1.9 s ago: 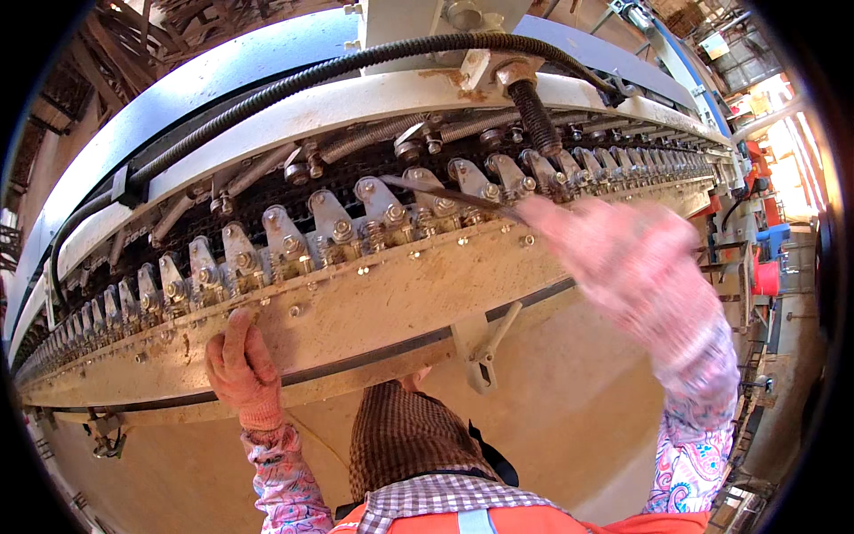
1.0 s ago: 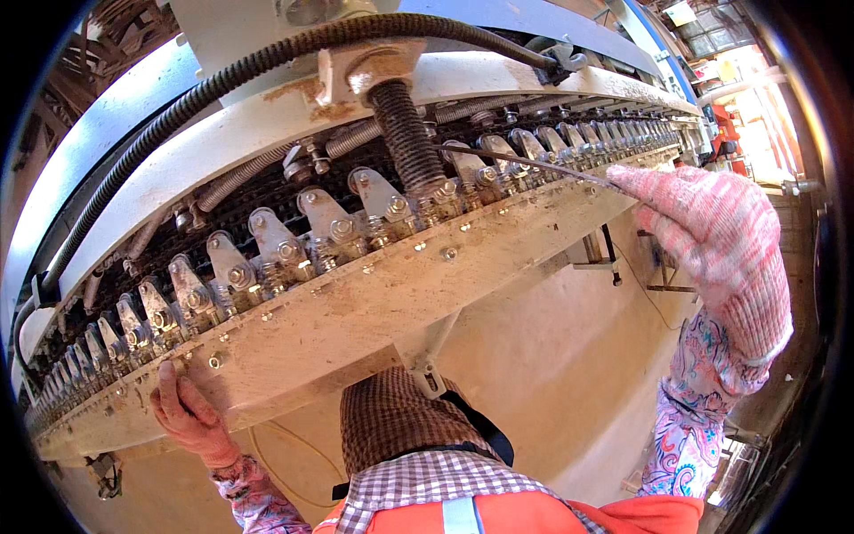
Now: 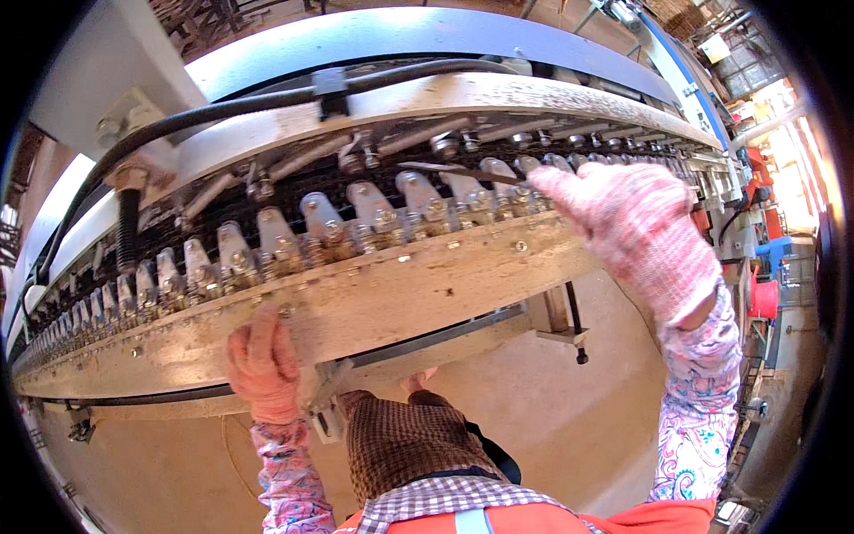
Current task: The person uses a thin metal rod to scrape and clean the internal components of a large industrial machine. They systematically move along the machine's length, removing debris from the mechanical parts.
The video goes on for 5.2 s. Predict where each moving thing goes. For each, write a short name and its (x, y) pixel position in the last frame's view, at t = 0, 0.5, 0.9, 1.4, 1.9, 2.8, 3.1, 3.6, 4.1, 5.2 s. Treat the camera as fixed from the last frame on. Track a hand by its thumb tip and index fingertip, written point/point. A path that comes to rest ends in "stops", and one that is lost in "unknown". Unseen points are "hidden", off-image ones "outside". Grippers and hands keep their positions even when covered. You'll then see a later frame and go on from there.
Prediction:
thin flat metal rod: (483, 175) (549, 163) (622, 175) (660, 181) (670, 197) (696, 181) (683, 157) (695, 161) (691, 153) (703, 169)
left hand: (275, 329)/(272, 306) (264, 334)/(257, 310) (248, 345)/(242, 320) (275, 339)/(265, 315) (567, 293)/(573, 265) (617, 227)/(627, 212) (611, 235)/(623, 217) (605, 245)/(613, 223) (615, 231)/(614, 216) (670, 211)/(673, 198)
right hand: (584, 206)/(554, 180) (637, 207)/(614, 181) (683, 226)/(673, 191) (704, 223)/(697, 195) (708, 228)/(702, 206) (725, 211)/(724, 194) (708, 171)/(702, 160) (723, 172)/(714, 160) (712, 162)/(706, 155) (725, 190)/(719, 175)

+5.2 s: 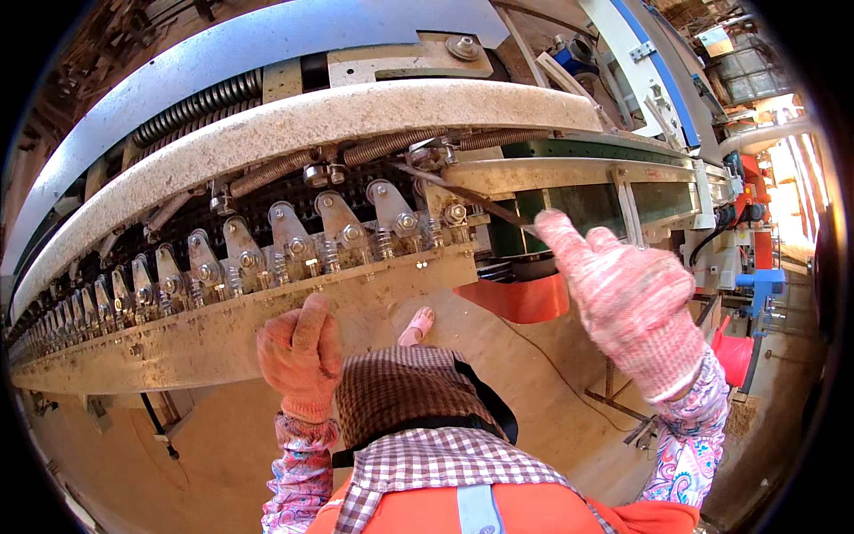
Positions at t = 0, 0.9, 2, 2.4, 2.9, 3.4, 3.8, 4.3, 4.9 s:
thin flat metal rod: (483, 203) (429, 169) (434, 161) (436, 158) (428, 162) (418, 168) (421, 168) (456, 172) (406, 174)
left hand: (324, 320)/(321, 297) (349, 335)/(350, 318) (355, 340)/(359, 320) (356, 343)/(360, 323) (353, 337)/(356, 322) (362, 344)/(362, 327) (364, 343)/(364, 327) (368, 352)/(375, 333) (366, 341)/(371, 327)
right hand: (580, 271)/(562, 219) (526, 252)/(518, 196) (540, 177)/(518, 145) (531, 194)/(525, 165) (447, 144)/(454, 135) (514, 241)/(520, 185) (497, 267)/(515, 205) (527, 245)/(539, 205) (513, 243)/(517, 211)

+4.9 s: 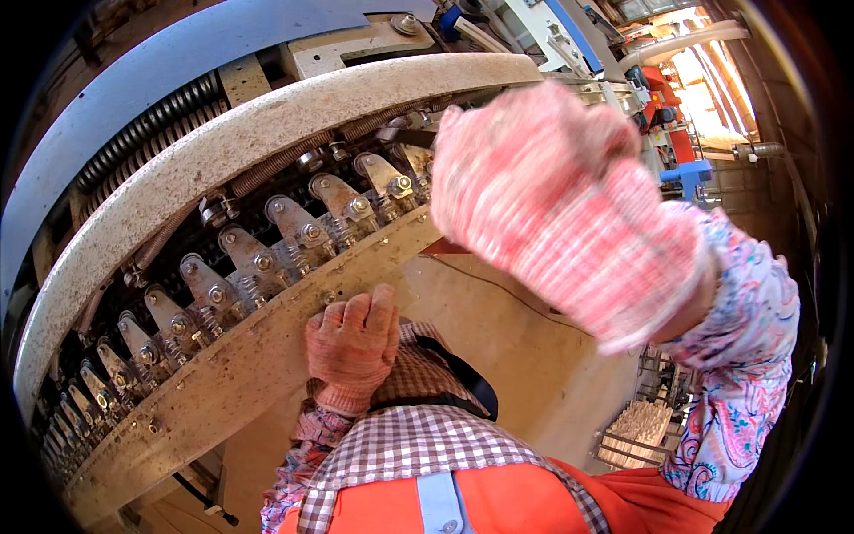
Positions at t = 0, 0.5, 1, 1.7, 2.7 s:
thin flat metal rod: (416, 138) (425, 130) (443, 159) (463, 195) (527, 290)
left hand: (387, 307)/(392, 290) (386, 310)/(392, 294) (389, 312)/(387, 290) (393, 321)/(398, 305) (493, 315)/(494, 288)
right hand: (518, 172)/(514, 149) (516, 158)/(508, 138) (420, 191)/(407, 147) (550, 242)/(542, 211) (525, 348)/(508, 339)

